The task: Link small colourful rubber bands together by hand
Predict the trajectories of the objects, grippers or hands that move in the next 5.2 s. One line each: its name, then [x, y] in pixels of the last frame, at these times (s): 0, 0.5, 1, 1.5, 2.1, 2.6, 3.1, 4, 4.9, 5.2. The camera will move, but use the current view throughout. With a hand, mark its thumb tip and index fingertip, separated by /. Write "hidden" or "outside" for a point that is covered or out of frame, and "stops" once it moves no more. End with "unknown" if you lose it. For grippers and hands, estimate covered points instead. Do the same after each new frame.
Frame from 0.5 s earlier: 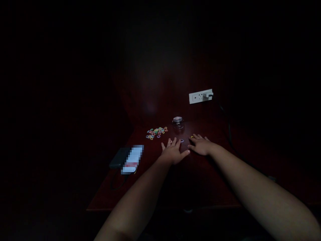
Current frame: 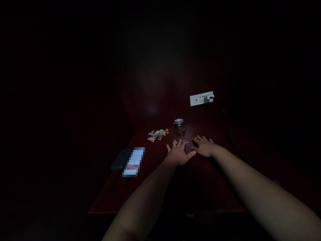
red rubber band: hidden hidden hidden hidden [170, 143] [172, 142] [176, 142] [182, 144] stops
pale pink rubber band: hidden [175, 142] [175, 142] [175, 142] [175, 142] [175, 142] [178, 142] [184, 143] stops
left hand: [194, 152]/[186, 141] [180, 145]/[169, 140] [173, 138]/[164, 136] [167, 137]/[163, 134] [170, 141]/[168, 138] [173, 142]/[170, 138] [177, 142]/[174, 138] [185, 146]/[181, 140] [186, 145]/[184, 143] [186, 146]/[185, 143]
right hand: [190, 147]/[193, 138] [193, 147]/[198, 134] unknown

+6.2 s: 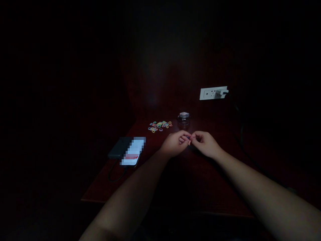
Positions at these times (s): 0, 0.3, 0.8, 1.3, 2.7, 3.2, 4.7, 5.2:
pale pink rubber band: [190, 143] [190, 143] [188, 139] [188, 138] [190, 138] stops
left hand: [189, 142]/[192, 138] [190, 143]/[191, 139] [188, 141]/[185, 137] [188, 138]/[185, 134] [191, 140]/[191, 141] [190, 138]/[189, 141] [189, 136]/[189, 133] [190, 138]/[191, 135]

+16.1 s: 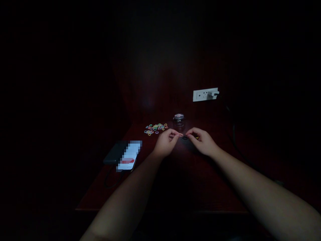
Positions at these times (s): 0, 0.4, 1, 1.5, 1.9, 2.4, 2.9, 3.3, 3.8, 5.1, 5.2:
red rubber band: [181, 135] [184, 138] [184, 140] stops
left hand: [180, 135]/[180, 136] [184, 138]/[183, 140] [184, 140]/[185, 143] [182, 139]/[183, 141] [181, 139]/[183, 142] [180, 137]/[182, 140] [182, 139]/[182, 142] [183, 139]/[183, 143] [183, 140]/[182, 141] stops
right hand: [188, 136]/[186, 136] [185, 140]/[184, 141] [187, 137]/[187, 139] [185, 141]/[184, 142] [186, 140]/[185, 142] stops

